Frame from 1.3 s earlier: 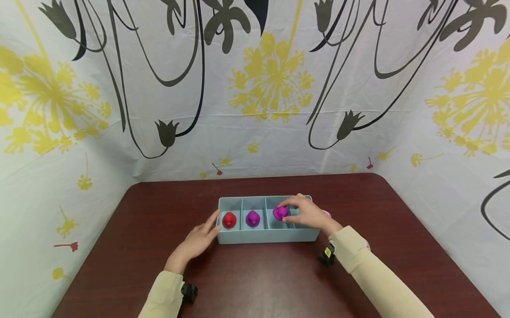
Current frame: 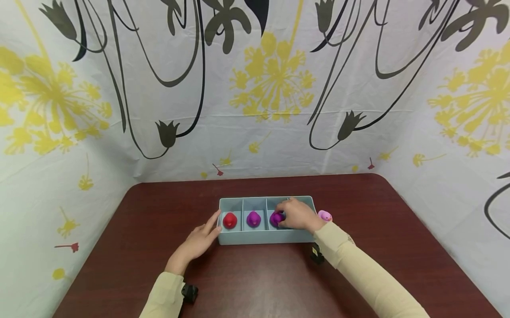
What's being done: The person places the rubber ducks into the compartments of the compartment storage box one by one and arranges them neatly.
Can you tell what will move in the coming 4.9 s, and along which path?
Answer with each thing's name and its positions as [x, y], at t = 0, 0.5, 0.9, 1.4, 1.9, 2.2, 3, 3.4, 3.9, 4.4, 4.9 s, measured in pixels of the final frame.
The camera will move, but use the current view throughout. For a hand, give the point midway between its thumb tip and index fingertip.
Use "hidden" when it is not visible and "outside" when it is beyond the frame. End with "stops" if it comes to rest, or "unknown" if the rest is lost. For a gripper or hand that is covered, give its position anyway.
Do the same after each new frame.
pink rubber duck: [324, 216] [324, 216] [324, 216] [324, 216] [324, 216] [324, 216] [324, 216] [325, 217] [326, 217] [328, 206] [324, 199]
right hand: [282, 221] [281, 217] [283, 217] [291, 208] [313, 200] [321, 205] [332, 214] [330, 216] [330, 217] [333, 207] [330, 200]

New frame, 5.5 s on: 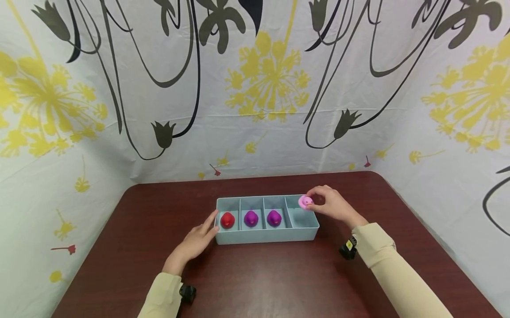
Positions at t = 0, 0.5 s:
pink rubber duck: [306, 202] [298, 212]
right hand: [311, 203] [301, 214]

